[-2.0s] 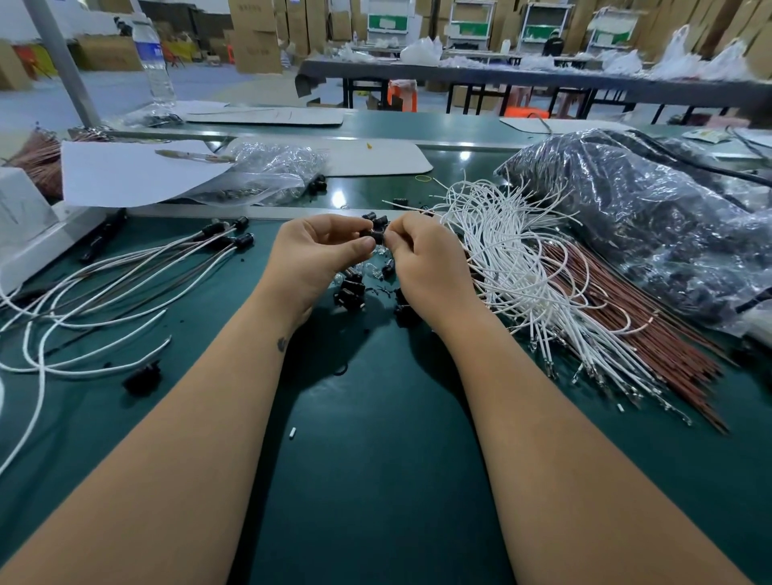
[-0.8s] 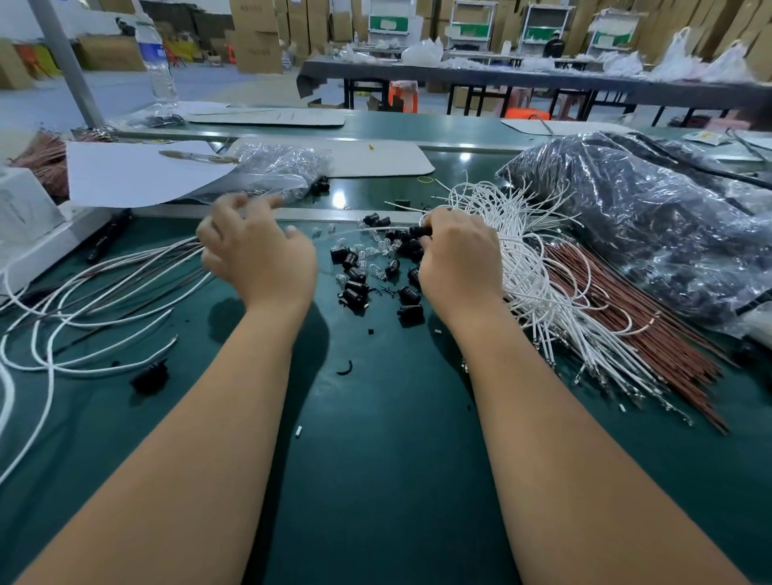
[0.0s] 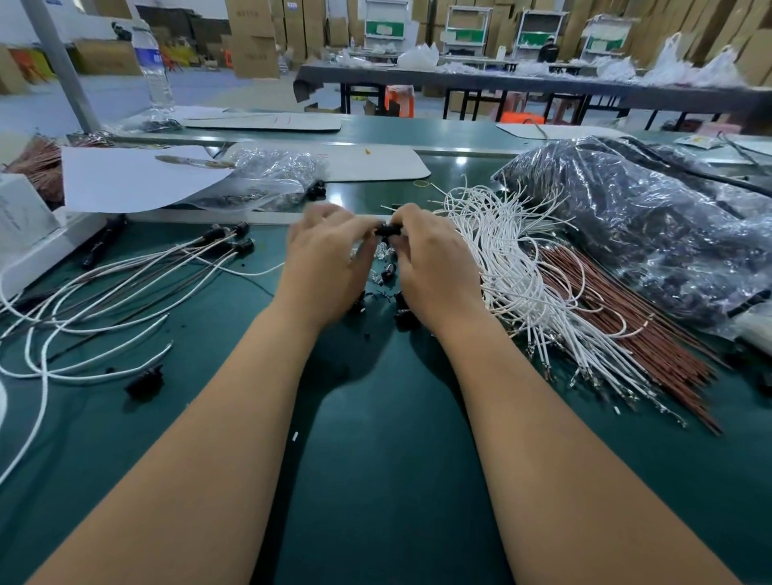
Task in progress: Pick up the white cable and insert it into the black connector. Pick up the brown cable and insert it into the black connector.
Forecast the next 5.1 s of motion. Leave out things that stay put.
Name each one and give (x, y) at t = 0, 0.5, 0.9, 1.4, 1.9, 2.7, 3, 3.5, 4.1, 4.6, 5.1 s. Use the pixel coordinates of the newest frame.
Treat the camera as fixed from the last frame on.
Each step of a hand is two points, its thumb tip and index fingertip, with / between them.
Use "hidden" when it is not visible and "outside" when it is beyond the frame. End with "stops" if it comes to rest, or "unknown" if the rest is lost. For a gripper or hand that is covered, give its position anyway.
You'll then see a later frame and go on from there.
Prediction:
black connector: (387, 229) (405, 232) (375, 238) (376, 239) (380, 240) (380, 243) (377, 242) (394, 241) (397, 255) (396, 259) (374, 226)
white cable: (356, 246) (253, 276) (237, 302) (237, 301) (236, 290) (235, 311) (232, 313) (247, 318) stops
left hand: (367, 230)/(374, 213) (331, 233)/(339, 208) (358, 238)/(364, 242) (361, 241)/(367, 239) (362, 239)/(367, 233) (370, 247)/(372, 246) (374, 244)/(374, 242) (383, 239)/(384, 242) (385, 249)/(388, 253) (386, 251)/(388, 257) (358, 224)/(357, 233)
right hand: (400, 233)/(398, 229) (409, 234)/(412, 233) (381, 245)/(383, 236) (398, 233)/(393, 238) (401, 231)/(395, 236) (395, 235)/(391, 239) (387, 233)/(383, 232) (414, 215)/(410, 220) (586, 278)/(598, 271) (599, 261)/(598, 258) (471, 224)/(444, 210)

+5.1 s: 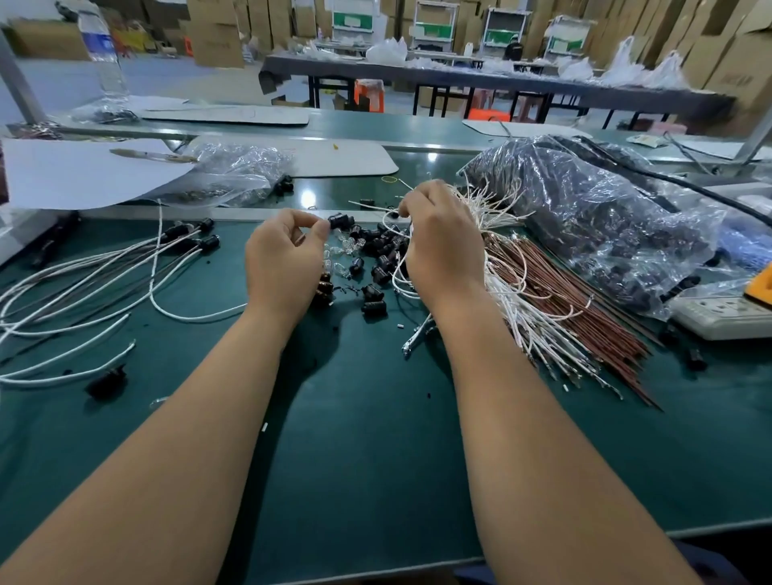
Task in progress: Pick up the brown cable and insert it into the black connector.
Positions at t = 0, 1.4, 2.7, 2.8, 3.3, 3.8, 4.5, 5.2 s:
black connector: (340, 222) (336, 224) (346, 235) (347, 235) (352, 234) (346, 232) (361, 224) (338, 236)
white cable: (214, 317) (193, 321) (193, 320) (193, 320) (195, 317) (197, 315) (197, 295) (199, 317)
brown cable: (489, 232) (444, 211) (449, 200) (447, 200) (431, 207) (395, 214) (319, 228) (311, 242)
left hand: (324, 220)/(323, 229) (327, 222)/(329, 231) (336, 231)/(335, 241) (337, 230)/(336, 241) (341, 230)/(341, 238) (332, 243)/(342, 239) (290, 239)/(287, 203) (319, 237)/(326, 236)
right hand: (433, 219)/(407, 206) (395, 212)/(388, 212) (387, 220)/(378, 218) (381, 224)/(375, 223) (373, 210)/(354, 235) (352, 227)/(351, 232) (366, 222)/(365, 220) (375, 211)/(377, 226)

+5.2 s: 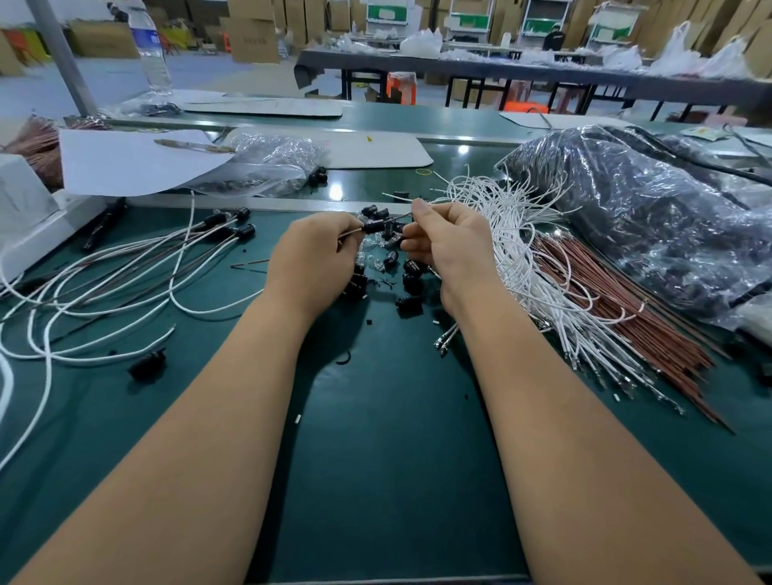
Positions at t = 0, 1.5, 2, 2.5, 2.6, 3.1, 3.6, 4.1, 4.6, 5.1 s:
black connector: (374, 227) (382, 226) (383, 226) (380, 218) (381, 214) (381, 214) (321, 193) (345, 204) (366, 200) (387, 202)
white cable: (234, 304) (240, 299) (239, 300) (239, 298) (243, 296) (240, 297) (213, 310) (227, 305) (236, 303) (236, 319)
brown cable: (346, 233) (268, 285) (269, 289) (266, 293) (268, 296) (255, 294) (310, 207) (331, 215) (256, 301) (252, 305)
small clear bulb: hidden hidden hidden hidden hidden hidden hidden hidden (403, 220) (400, 196)
left hand: (354, 228)/(362, 227) (369, 231)/(364, 252) (368, 231)/(369, 249) (367, 224)/(375, 242) (368, 221)/(373, 231) (370, 225)/(382, 221) (310, 205)/(318, 202) (333, 211)/(340, 214) (356, 209)/(364, 214) (384, 216)/(385, 219)
right hand: (413, 202)/(414, 217) (402, 218)/(397, 215) (398, 220)/(394, 220) (385, 225)/(382, 217) (388, 220)/(384, 211) (388, 213)/(392, 215) (396, 236)/(376, 224) (388, 246)/(366, 239) (399, 223)/(404, 207) (397, 199)/(407, 208)

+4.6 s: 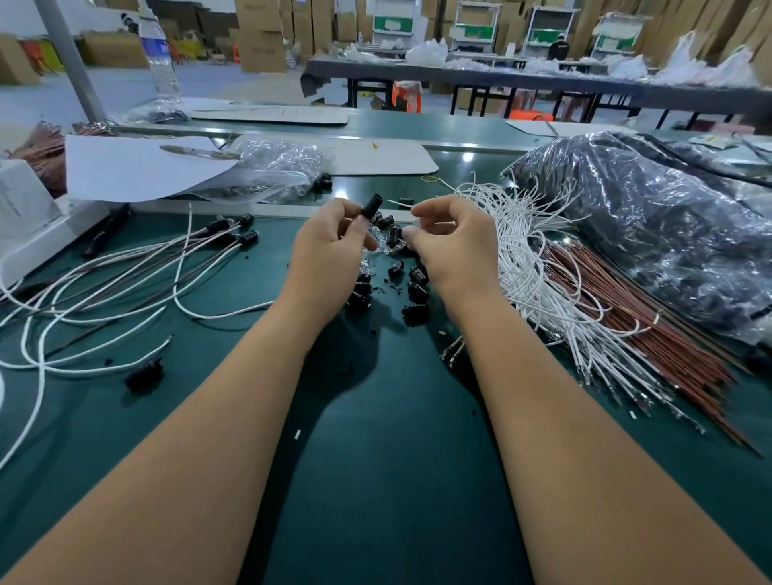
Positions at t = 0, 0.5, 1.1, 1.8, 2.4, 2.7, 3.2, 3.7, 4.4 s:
black connector: (372, 206) (393, 209) (392, 221) (398, 233) (390, 238) (388, 243) (401, 247) (401, 240) (360, 193)
white cable: (238, 311) (237, 328) (238, 318) (235, 320) (216, 333) (208, 330) (227, 326) (224, 318) (233, 301)
brown cable: (258, 309) (254, 313) (253, 311) (252, 309) (241, 304) (232, 300) (251, 300) (247, 305) (257, 280)
small clear bulb: (409, 227) (407, 203) (414, 211) (409, 221) (404, 232) (401, 237) hidden hidden (427, 216)
left hand: (361, 215)/(369, 220) (390, 222)/(391, 226) (382, 229)/(392, 234) (384, 242)/(388, 253) (379, 243)/(385, 253) (378, 246)/(384, 262) (389, 251)/(391, 262) (391, 244)/(394, 257) (365, 194)/(376, 196)
right hand: (405, 230)/(410, 214) (404, 205)/(413, 214) (417, 209)/(417, 206) (411, 220)/(409, 222) (403, 226)/(410, 237) (401, 231)/(404, 238) (411, 231)/(420, 242) (416, 215)/(417, 229) (433, 218)/(421, 213)

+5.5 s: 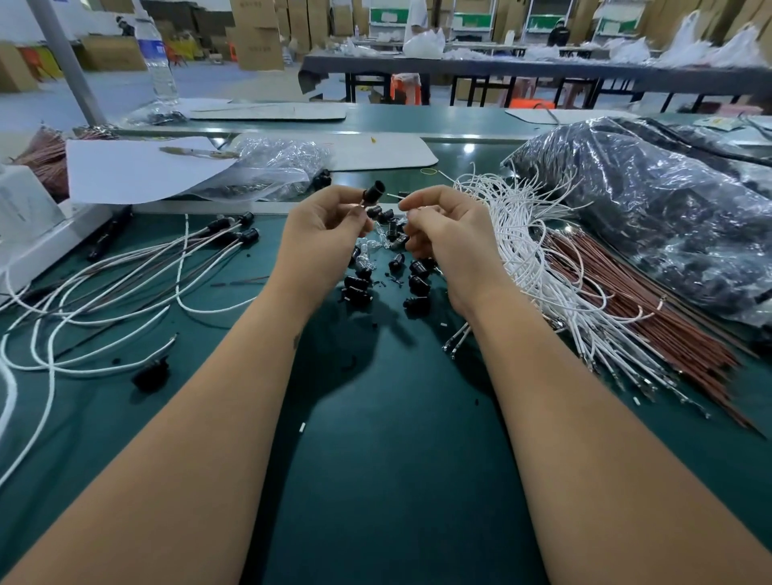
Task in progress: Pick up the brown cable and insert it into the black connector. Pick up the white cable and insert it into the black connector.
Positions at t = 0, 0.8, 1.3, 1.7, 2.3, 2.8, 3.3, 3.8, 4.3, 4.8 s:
black connector: (373, 193) (387, 221) (391, 228) (388, 232) (397, 228) (395, 235) (392, 217) (390, 215) (458, 192) (211, 225)
white cable: (232, 308) (233, 311) (228, 316) (225, 320) (230, 321) (228, 322) (232, 320) (228, 321) (248, 297) (180, 260)
brown cable: (258, 281) (254, 294) (251, 294) (248, 295) (258, 290) (258, 292) (257, 293) (254, 294) (382, 225) (183, 253)
small clear bulb: (404, 210) (404, 212) (404, 221) (400, 227) hidden hidden (405, 209) (404, 209) hidden hidden
left hand: (361, 209)/(373, 199) (380, 234)/(384, 237) (378, 234)/(384, 243) (375, 236)/(379, 250) (387, 226)/(386, 244) (385, 235)/(389, 250) (378, 220)/(387, 235) (374, 220)/(386, 228) (350, 227)/(366, 232) (164, 269)/(185, 271)
right hand: (412, 219)/(399, 212) (412, 205)/(405, 210) (410, 217)/(402, 219) (404, 226)/(394, 225) (413, 211)/(419, 226) (402, 219)/(416, 237) (417, 196)/(400, 207) (412, 208)/(403, 204) (467, 196)/(458, 184) (396, 233)/(390, 209)

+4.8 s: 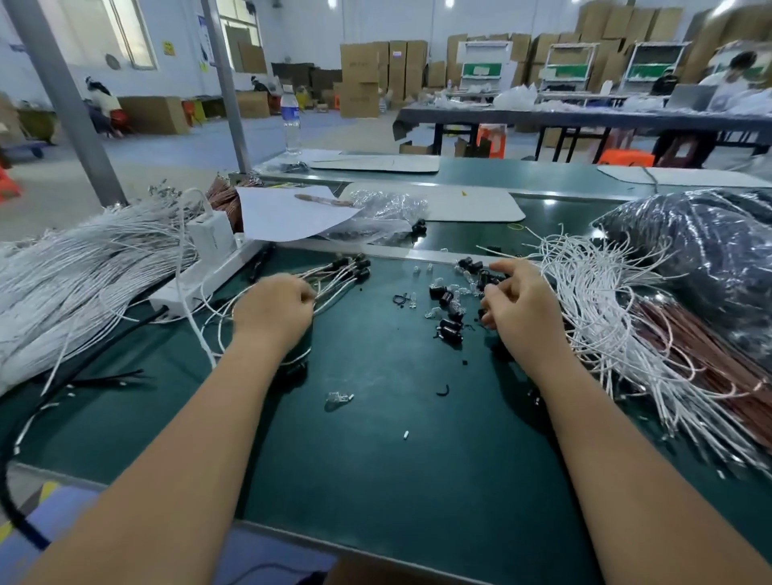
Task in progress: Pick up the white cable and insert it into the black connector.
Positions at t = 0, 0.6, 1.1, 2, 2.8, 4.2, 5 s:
white cable: hidden hidden (566, 275) (512, 253) (486, 285) (503, 288) (528, 280)
left hand: (305, 292)/(317, 294) (444, 289)/(449, 281) (441, 275)/(463, 270) (471, 272)/(469, 283) (478, 278)/(485, 277) (490, 285)/(485, 298) (516, 321)/(515, 322)
right hand: (490, 284)/(486, 264) (567, 314)/(561, 302) (578, 288)/(567, 284) (610, 275)/(601, 242) (493, 282)/(488, 288) (520, 291)/(512, 291) (516, 276)/(509, 281)

